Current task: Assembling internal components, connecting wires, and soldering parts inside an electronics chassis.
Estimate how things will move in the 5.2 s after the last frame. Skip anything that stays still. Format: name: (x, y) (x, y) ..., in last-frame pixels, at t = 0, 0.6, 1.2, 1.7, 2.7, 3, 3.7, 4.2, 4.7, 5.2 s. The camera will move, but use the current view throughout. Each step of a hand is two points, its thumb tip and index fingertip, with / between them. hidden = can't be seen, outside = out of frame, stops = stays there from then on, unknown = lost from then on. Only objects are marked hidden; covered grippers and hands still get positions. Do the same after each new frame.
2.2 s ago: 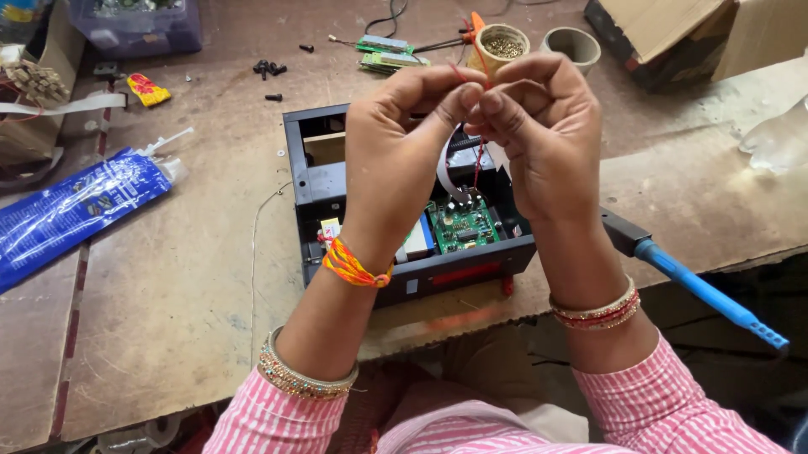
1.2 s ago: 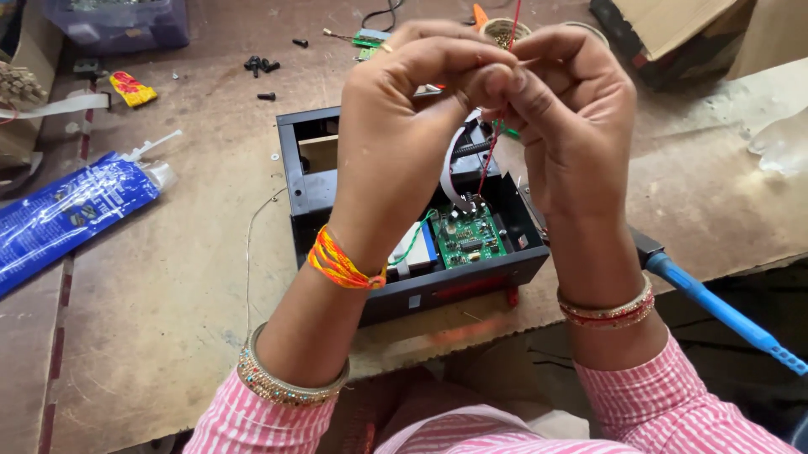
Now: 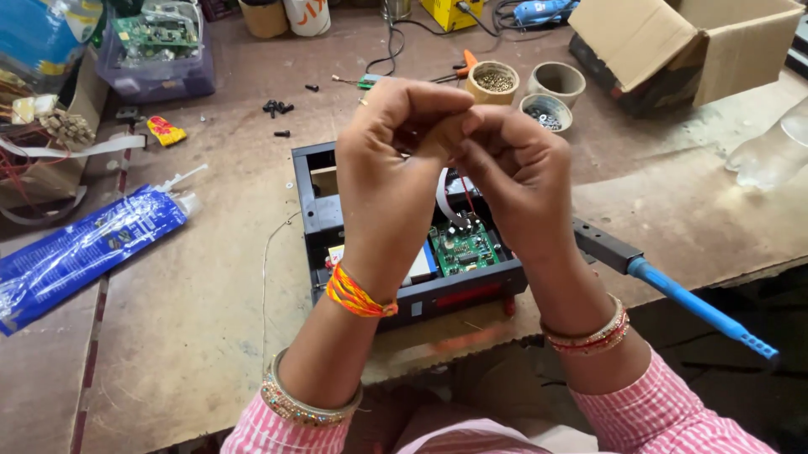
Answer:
long twisted red wire: (463, 183) (452, 199) (437, 207) (429, 226) (419, 186) (400, 201) (393, 175) (387, 160) (381, 148) (377, 137)
left hand: (468, 120)/(463, 104) (429, 153)/(422, 131) (421, 169)/(416, 164) (413, 198)/(409, 194) (402, 147)/(400, 139) (378, 161)/(377, 161) (377, 135)/(369, 139) (363, 136)/(353, 141) (329, 99)/(320, 105) (332, 104)/(324, 111)
right hand: (464, 141)/(465, 121) (432, 156)/(441, 144) (435, 184)/(438, 176) (425, 211)/(419, 191) (414, 155)/(411, 148) (392, 174)/(392, 170) (385, 152)/(386, 147) (378, 130)/(378, 130) (327, 80)/(328, 81) outside

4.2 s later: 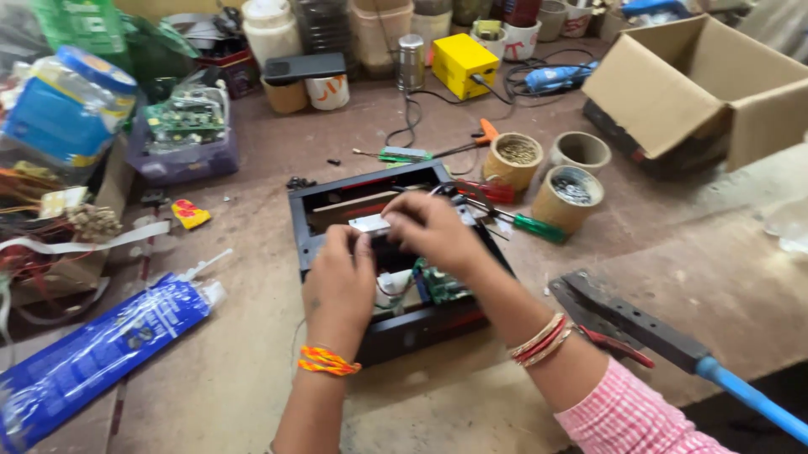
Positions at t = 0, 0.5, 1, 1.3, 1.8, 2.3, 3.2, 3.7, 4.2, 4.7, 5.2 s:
long twisted red wire: (390, 248) (381, 227) (373, 209) (371, 204) (365, 203) (373, 232) (391, 302) stops
white plastic jar: (273, 34) (273, 34) (273, 34) (263, 15) (264, 18) (293, 57) (365, 155) stops
crumpled white plastic bag: (266, 6) (266, 6) (266, 6) (266, 6) outside (297, 44) (364, 125) (334, 104) (334, 114) (281, 93) (310, 90)
left hand: (366, 235)/(355, 239) (329, 192)/(319, 196) (332, 193)/(324, 199) (342, 198)/(334, 200) (344, 197)/(336, 198) (365, 211)/(356, 210) (380, 197)/(370, 191) (343, 116)/(330, 97) (348, 123)/(324, 99) (299, 111)/(288, 101) (316, 123)/(291, 100)
right hand: (382, 227)/(382, 225) (325, 175)/(327, 174) (300, 66)/(300, 54) (297, 36)/outside (279, 39)/(291, 13) unknown

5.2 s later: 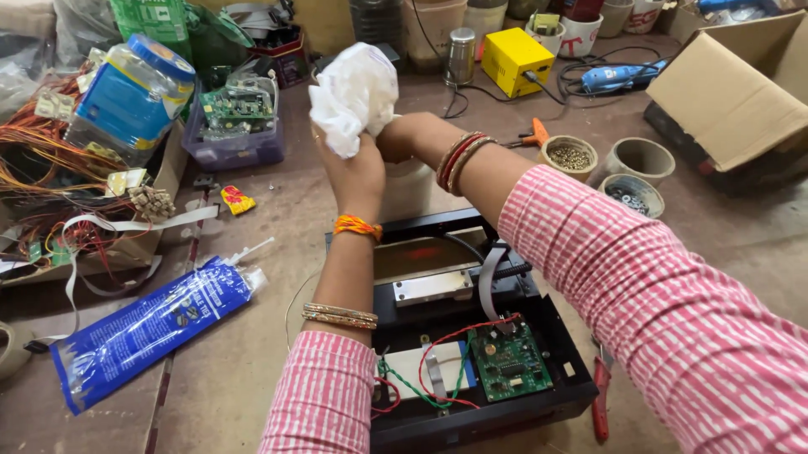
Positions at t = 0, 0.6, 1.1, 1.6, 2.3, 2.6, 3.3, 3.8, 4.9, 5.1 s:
black metal electronics chassis: (454, 332) (454, 332) (454, 332) (454, 332) (454, 332) (454, 332) (412, 332) (429, 330) (426, 346) (426, 346)
white plastic jar: (404, 184) (404, 184) (404, 187) (357, 110) (350, 160) stops
crumpled white plastic bag: (353, 96) (385, 97) (408, 129) (356, 48) (357, 124) (357, 124) hidden hidden hidden hidden
small black switch: hidden hidden hidden hidden (538, 295) (564, 327) (579, 379) (563, 407) (532, 407) (527, 407)
thin silver solder wire: (288, 311) (288, 311) (288, 311) (288, 311) (288, 311) (288, 311) (288, 311) (288, 311) (301, 427) (294, 416)
left hand: (358, 130)/(334, 104) (368, 144)/(359, 106) (427, 172)/(404, 149) (374, 116)/(354, 99) (535, 317)/(531, 295) (546, 376)/(535, 352) (524, 420)/(506, 390) (325, 427)/(311, 413) (280, 308)/(278, 306) (285, 314)/(286, 311)
right hand: (388, 170)/(377, 170) (396, 149)/(381, 151) (425, 120)/(407, 109) (462, 131)/(452, 119) (540, 294)/(533, 271) (578, 338)/(571, 309) (593, 385)/(595, 372) (566, 419)/(560, 383) (531, 447)/(527, 433) (531, 420)/(525, 404)

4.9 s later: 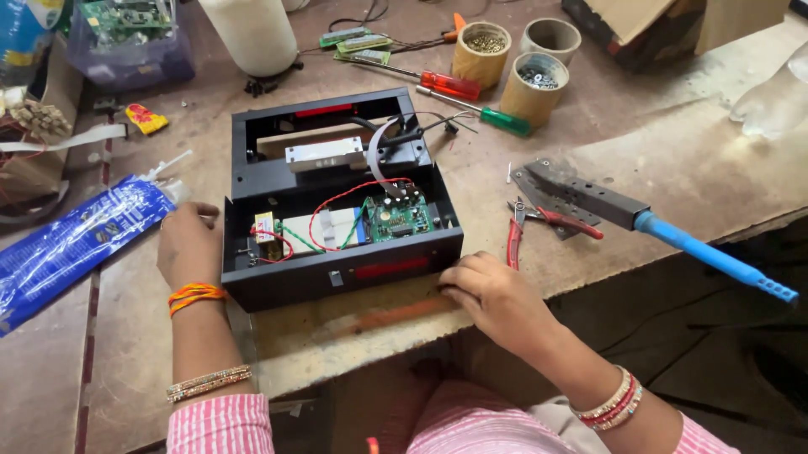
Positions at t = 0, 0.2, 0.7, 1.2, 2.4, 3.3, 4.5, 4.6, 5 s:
small black switch: (452, 259) (447, 260) (434, 267) hidden (431, 269) (450, 294) stops
thin silver solder wire: (250, 322) (243, 313) (224, 329) hidden (298, 391) (295, 388) (302, 386) (308, 374) (321, 356)
blue soldering iron: (679, 240) (679, 240) (679, 240) (679, 240) (679, 240) (679, 240) (617, 259) stops
left hand: (214, 214)/(213, 214) (221, 221)/(222, 220) (188, 222)/(186, 221) (399, 304)/(400, 293) (392, 290)/(394, 283) (405, 293)/(401, 292) (417, 296)/(413, 295) stops
right hand: (452, 292)/(448, 280) (452, 272)/(446, 258) (445, 275)/(433, 259) (449, 302)/(443, 276) (441, 285)/(435, 268) (582, 284)/(588, 269) (593, 263)/(595, 252) (590, 267)/(594, 249) (592, 275)/(597, 252)

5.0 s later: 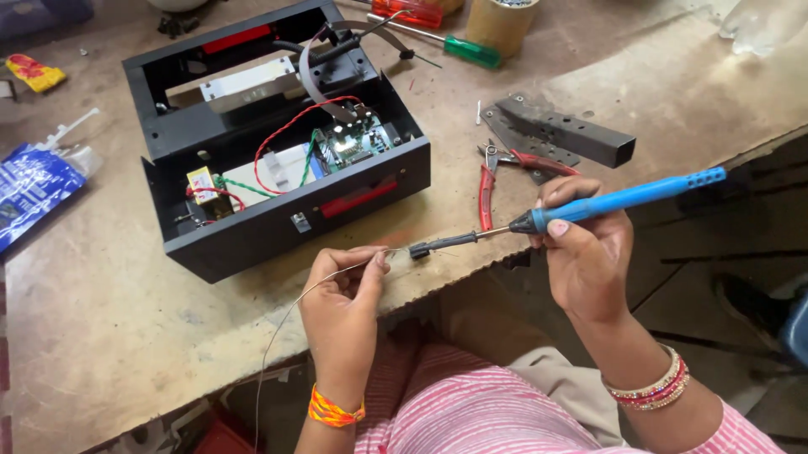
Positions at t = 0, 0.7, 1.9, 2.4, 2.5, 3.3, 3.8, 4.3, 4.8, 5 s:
thin silver solder wire: (274, 334) (265, 356) (268, 361) (270, 360) (270, 360) (272, 365) stops
blue soldering iron: (581, 208) (580, 218) (590, 217) (592, 219) (592, 219) (587, 220) (595, 217) (589, 220) (584, 219) (581, 219)
left hand: (379, 257)/(374, 256) (381, 262)/(376, 263) (388, 266)/(384, 266) (394, 265)/(387, 266) (394, 265)/(387, 266) (399, 269)/(392, 270) (387, 269)/(386, 262) stops
right hand: (556, 225)/(561, 200) (551, 233)/(553, 214) (560, 233)/(562, 214) (565, 234)/(566, 215) (562, 235)/(564, 216) (559, 236)/(560, 216) (567, 233)/(570, 215) (558, 237)/(560, 217) (552, 237)/(553, 218) (549, 236)/(550, 217)

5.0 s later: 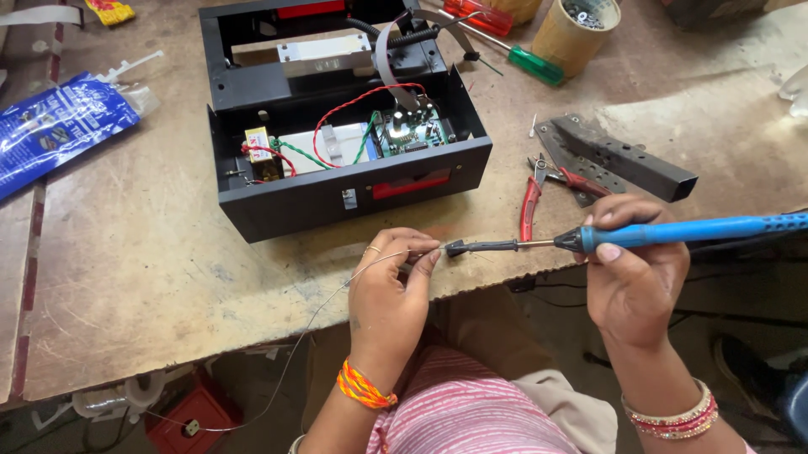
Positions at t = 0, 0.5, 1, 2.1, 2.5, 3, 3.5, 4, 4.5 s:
black metal electronics chassis: (342, 110) (342, 110) (342, 110) (370, 127) (326, 137) (345, 136) (340, 136) (329, 138) (328, 136)
small black switch: (454, 248) (454, 248) (454, 248) (531, 200) (511, 194) (435, 223) (438, 226) (424, 230) (424, 222)
thin silver solder wire: (306, 330) (312, 323) hidden (335, 344) stops
blue soldering iron: (648, 235) (762, 241) outside (757, 233) stops
left hand: (434, 253)/(434, 247) (407, 248)/(407, 243) (385, 323)/(349, 284) (471, 210)/(444, 148) (380, 201)/(366, 205) (438, 238)/(425, 212) (434, 241)/(423, 221) (427, 243)/(418, 226) (428, 250)/(420, 232)
right hand: (606, 247)/(611, 228) (728, 249)/(736, 226) outside (530, 215)/(527, 183) (510, 207)/(509, 185) (449, 229)/(443, 212) (439, 231)/(435, 214) (434, 228)/(431, 204) (429, 232)/(422, 187)

